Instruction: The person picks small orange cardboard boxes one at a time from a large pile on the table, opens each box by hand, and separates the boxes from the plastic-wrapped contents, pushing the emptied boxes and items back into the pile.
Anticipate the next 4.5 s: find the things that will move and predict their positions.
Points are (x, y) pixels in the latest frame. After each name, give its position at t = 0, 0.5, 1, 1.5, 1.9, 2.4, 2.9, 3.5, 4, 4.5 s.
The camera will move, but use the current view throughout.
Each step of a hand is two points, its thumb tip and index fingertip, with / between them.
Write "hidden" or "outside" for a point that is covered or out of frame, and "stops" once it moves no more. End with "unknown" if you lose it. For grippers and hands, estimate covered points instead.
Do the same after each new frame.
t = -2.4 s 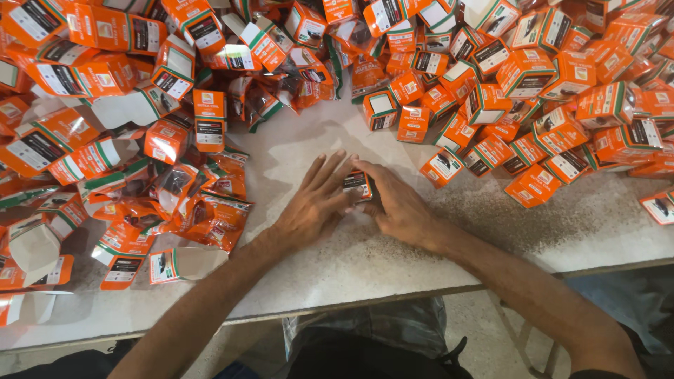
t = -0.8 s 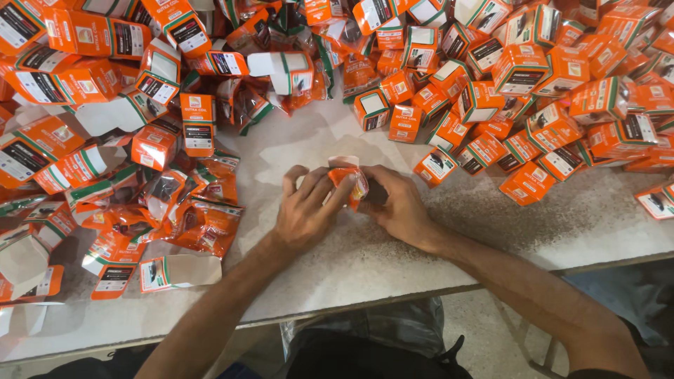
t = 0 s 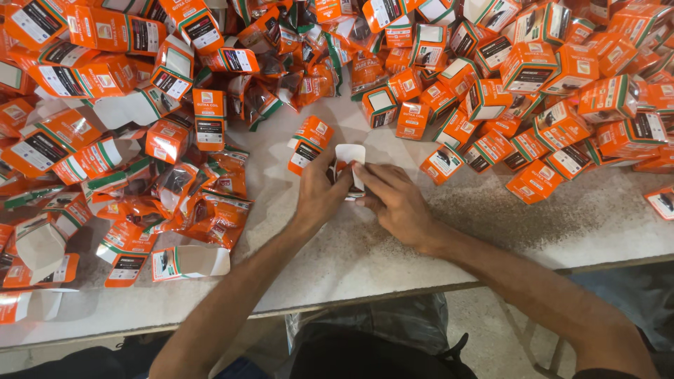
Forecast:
small orange cardboard box: (351, 176) (352, 178) (357, 180) (354, 182) outside hidden hidden hidden hidden hidden
small orange cardboard box: (311, 145) (311, 145) (311, 145) (311, 145) (336, 119) (349, 165) (353, 181) (339, 173) (339, 176) (339, 183)
orange plastic pouch: hidden hidden hidden hidden hidden (323, 64) (343, 173) (343, 175) (345, 178) hidden
left hand: (348, 168)/(349, 161) (352, 170)/(356, 158) (352, 193)/(350, 178) (344, 205)/(353, 181) (352, 142)/(345, 96) (332, 96)/(345, 71) (334, 192)/(343, 177) (342, 170)/(324, 149) (334, 170)/(335, 170) (341, 195)/(342, 176)
right hand: (359, 202)/(356, 166) (366, 200)/(356, 172) (361, 197)/(371, 171) (354, 203)/(348, 153) (387, 143)/(393, 106) (357, 192)/(360, 154) (354, 200)/(350, 167) (351, 201)/(359, 157) (354, 199)/(348, 176) (357, 199)/(366, 172)

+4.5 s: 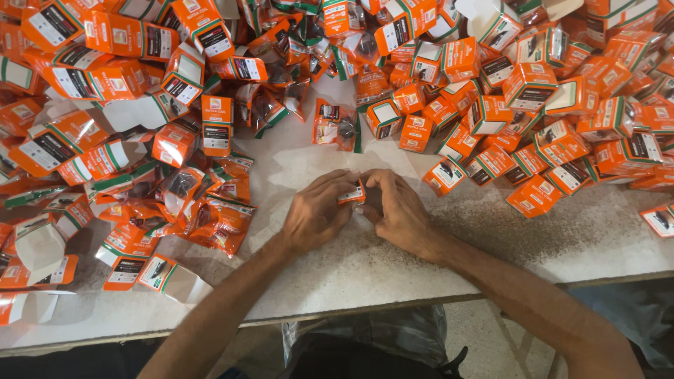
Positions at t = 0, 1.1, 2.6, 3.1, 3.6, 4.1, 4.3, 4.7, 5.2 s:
small orange cardboard box: (217, 124) (342, 166) (355, 187) (351, 183) (354, 182) (365, 191) (362, 191) (365, 193) (608, 47)
orange plastic pouch: (336, 125) (336, 125) (357, 188) (354, 187) (352, 187) hidden hidden hidden hidden
left hand: (348, 206)/(350, 187) (342, 164)/(337, 162) (360, 183)/(356, 176) (354, 174)/(346, 179) (337, 181)/(351, 176) (350, 197)/(364, 178) (356, 207)/(359, 189) (344, 219)/(356, 204) (418, 197)/(404, 110)
right hand: (363, 210)/(374, 184) (360, 198)/(360, 156) (367, 210)/(376, 172) (371, 207)/(366, 168) (367, 208)/(354, 174) (364, 208)/(373, 180) (367, 209)/(380, 182) (363, 215)/(364, 170) (449, 175)/(513, 110)

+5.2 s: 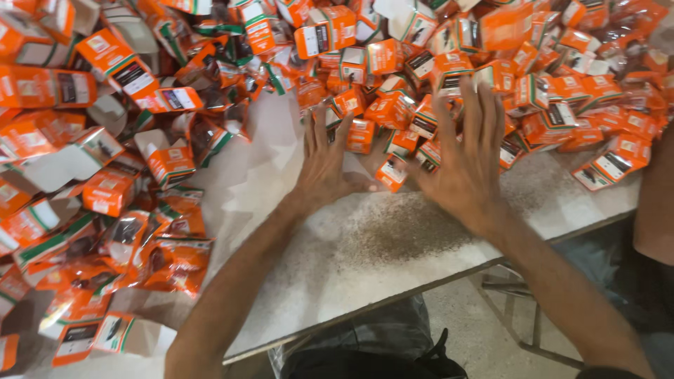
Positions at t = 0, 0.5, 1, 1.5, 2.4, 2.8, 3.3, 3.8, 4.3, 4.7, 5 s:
small orange cardboard box: hidden hidden hidden (342, 35) (342, 176) (331, 191) (322, 187) (318, 190) (318, 191) (325, 196) (328, 197)
small orange cardboard box: (393, 172) (464, 160) (486, 137) (480, 139) stops
orange plastic pouch: hidden hidden hidden hidden (300, 140) (317, 188) (319, 191) (317, 190) hidden hidden hidden
left hand: (379, 191)/(348, 111) (454, 184)/(413, 95) (477, 131)/(442, 71) (342, 68)/(325, 19) (301, 152)/(302, 127) (315, 205)/(311, 180) (324, 206)/(323, 194) (320, 179)/(316, 183) (318, 188)/(311, 186) (320, 212)/(319, 193) (317, 214)/(317, 205)
right hand: (400, 165)/(443, 95) (474, 174)/(556, 112) (506, 138)/(575, 64) (390, 139)/(397, 107) (345, 199)/(351, 165) (336, 210)/(326, 179) (331, 216)/(326, 180) (327, 214)/(326, 175) (330, 213)/(324, 192) (334, 213)/(341, 184) (332, 215)/(336, 184)

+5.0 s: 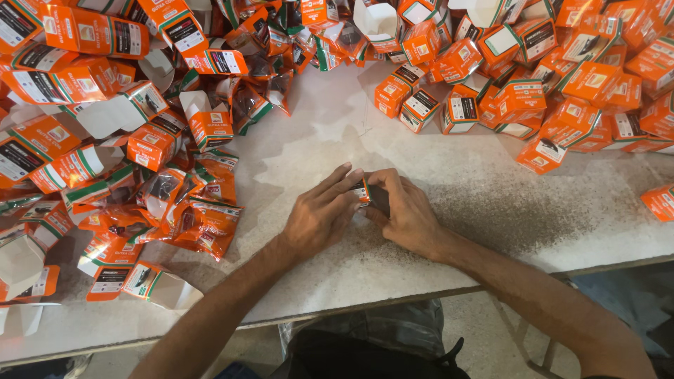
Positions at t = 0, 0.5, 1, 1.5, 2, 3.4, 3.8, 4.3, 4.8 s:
small orange cardboard box: (397, 89) (397, 89) (388, 99) (373, 166) (385, 186) (359, 183) (361, 186) (366, 189) (456, 118)
orange plastic pouch: hidden hidden hidden (260, 101) (361, 192) (362, 186) hidden hidden hidden
left hand: (349, 209)/(351, 200) (353, 223)/(359, 204) (376, 109)/(375, 99) (312, 107)/(304, 94) (361, 200)/(351, 189) (365, 181)/(362, 173) (357, 177)/(358, 181) (364, 203)/(368, 186) (377, 153)/(381, 126)
right hand: (364, 212)/(374, 180) (366, 216)/(364, 170) (394, 171)/(401, 134) (367, 189)/(377, 149) (371, 206)/(378, 171) (372, 209)/(373, 167) (374, 209)/(369, 181) (376, 209)/(387, 177) (427, 136)/(478, 93)

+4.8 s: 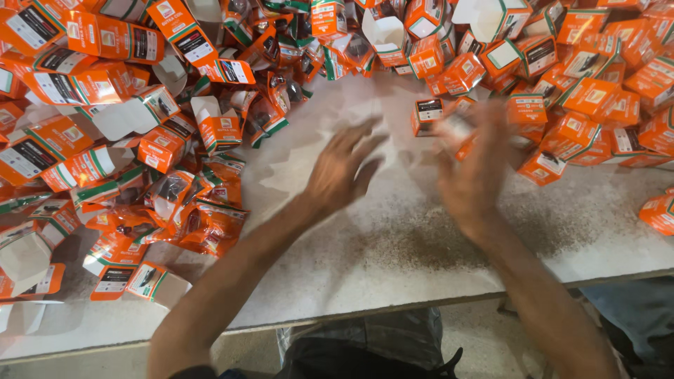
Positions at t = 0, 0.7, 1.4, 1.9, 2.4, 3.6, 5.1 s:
small orange cardboard box: (386, 39) (375, 180) (393, 190) (377, 182) (371, 183) (428, 144) (441, 143)
small orange cardboard box: (157, 284) (157, 284) (157, 284) (157, 284) (157, 284) (157, 284) (372, 199)
orange plastic pouch: hidden (254, 111) (363, 191) (373, 188) (372, 186) hidden hidden
orange plastic pouch: (215, 228) (215, 228) (215, 228) (215, 228) (215, 228) hidden (347, 212)
left hand: (380, 160)/(385, 135) (282, 129)/(274, 105) (361, 201)/(358, 188) (374, 192)/(375, 179) (360, 184)/(368, 178) (264, 240)/(250, 202) (341, 232)/(345, 224)
right hand: (429, 145)/(479, 105) (376, 200)/(381, 165) (377, 210)/(377, 181) (377, 213)/(378, 178) (379, 212)/(380, 184) (422, 167)/(427, 144) (359, 220)/(361, 187)

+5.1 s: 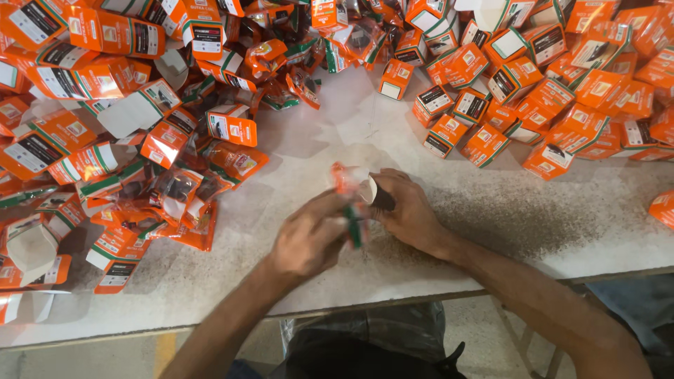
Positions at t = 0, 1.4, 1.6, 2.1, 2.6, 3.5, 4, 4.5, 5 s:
small orange cardboard box: (374, 193) (352, 190) (357, 195) (354, 198) (437, 101) hidden hidden hidden hidden
small orange cardboard box: (232, 126) (232, 126) (232, 126) (232, 126) (230, 132) (359, 188) (362, 191) (351, 189) (348, 189)
orange plastic pouch: (349, 205) (352, 191) hidden hidden hidden hidden hidden hidden hidden
orange plastic pouch: (236, 162) (236, 162) (236, 162) (236, 162) (257, 166) (297, 173) (354, 198) (350, 192) (350, 192)
left hand: (342, 226)/(346, 217) (352, 183)/(347, 176) (348, 202)/(352, 179) (349, 217)/(349, 205) (269, 161)/(237, 120) (297, 190)/(299, 165) (346, 212)/(354, 184) (350, 188)/(338, 165) (330, 187)/(345, 184)
right hand: (361, 214)/(363, 180) (366, 214)/(361, 192) (367, 215)/(367, 190) (363, 217)/(369, 184) (398, 149)/(444, 109) (364, 212)/(371, 171) (362, 216)/(364, 180) (358, 216)/(365, 171) (360, 216)/(360, 187)

